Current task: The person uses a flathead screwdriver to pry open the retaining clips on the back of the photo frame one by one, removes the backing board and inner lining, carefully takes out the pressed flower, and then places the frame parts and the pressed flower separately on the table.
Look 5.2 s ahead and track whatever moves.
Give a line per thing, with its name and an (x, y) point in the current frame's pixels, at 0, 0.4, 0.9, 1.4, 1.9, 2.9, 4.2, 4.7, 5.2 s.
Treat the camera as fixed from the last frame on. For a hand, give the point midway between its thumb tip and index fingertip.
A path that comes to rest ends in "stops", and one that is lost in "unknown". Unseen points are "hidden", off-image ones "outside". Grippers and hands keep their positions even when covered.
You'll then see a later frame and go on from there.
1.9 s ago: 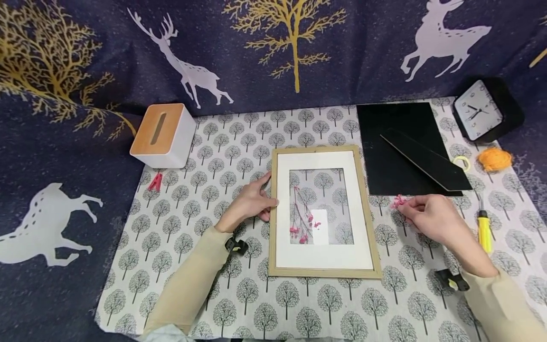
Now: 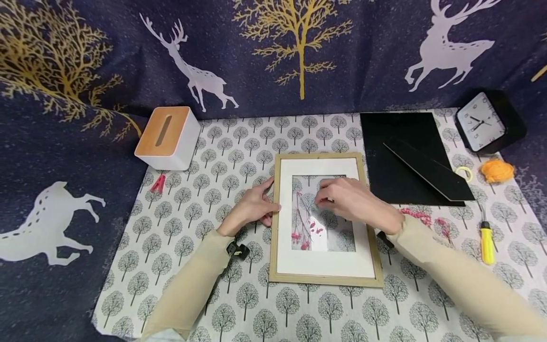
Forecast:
pink pressed flower sprig with sparse blossoms: (303, 222) (303, 222) (303, 221) (300, 219) (313, 217) (406, 250) (419, 252) stops
left hand: (275, 192) (275, 192) (276, 192) (276, 192) (276, 193) (277, 192) (277, 192) (276, 204) (290, 249)
right hand: (321, 208) (307, 213) (308, 217) (314, 216) (330, 218) (420, 268) (377, 269) stops

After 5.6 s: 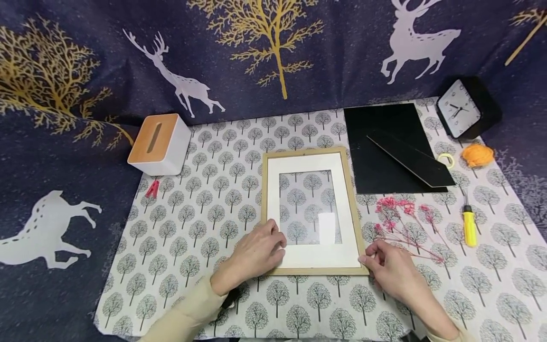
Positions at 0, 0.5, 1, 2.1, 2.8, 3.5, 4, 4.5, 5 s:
white mat board: (309, 208) (309, 208) (308, 207) (308, 205) (294, 188) (225, 166) (215, 165) stops
left hand: (282, 250) (280, 246) (281, 247) (269, 226) (253, 231) (188, 197) (179, 191) stops

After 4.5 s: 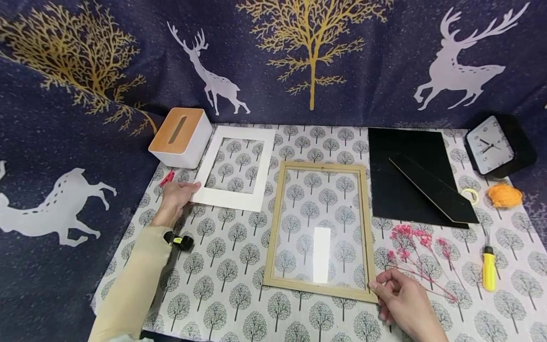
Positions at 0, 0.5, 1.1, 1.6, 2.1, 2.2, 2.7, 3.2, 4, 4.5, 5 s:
left hand: (196, 185) (195, 188) (192, 191) (239, 229) (261, 253) (264, 255) (272, 255) stops
right hand: (374, 287) (373, 287) (371, 287) (369, 286) (369, 288) (370, 289) (372, 295) (368, 296) (361, 286) (367, 294) (360, 288)

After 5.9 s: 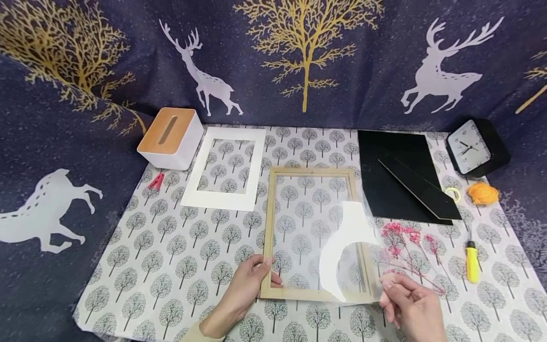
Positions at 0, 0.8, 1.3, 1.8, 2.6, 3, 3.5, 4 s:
clear plastic pane: (325, 234) (372, 164) (351, 155) (331, 163) (312, 162) (308, 163) stops
wooden photo frame: (316, 232) (310, 242) (306, 253) (306, 257) (303, 251) stops
left hand: (272, 261) (260, 274) (254, 292) (255, 304) (249, 293) (248, 290) (248, 288) (254, 287)
right hand: (380, 281) (429, 211) (404, 158) (377, 146) (354, 128) stops

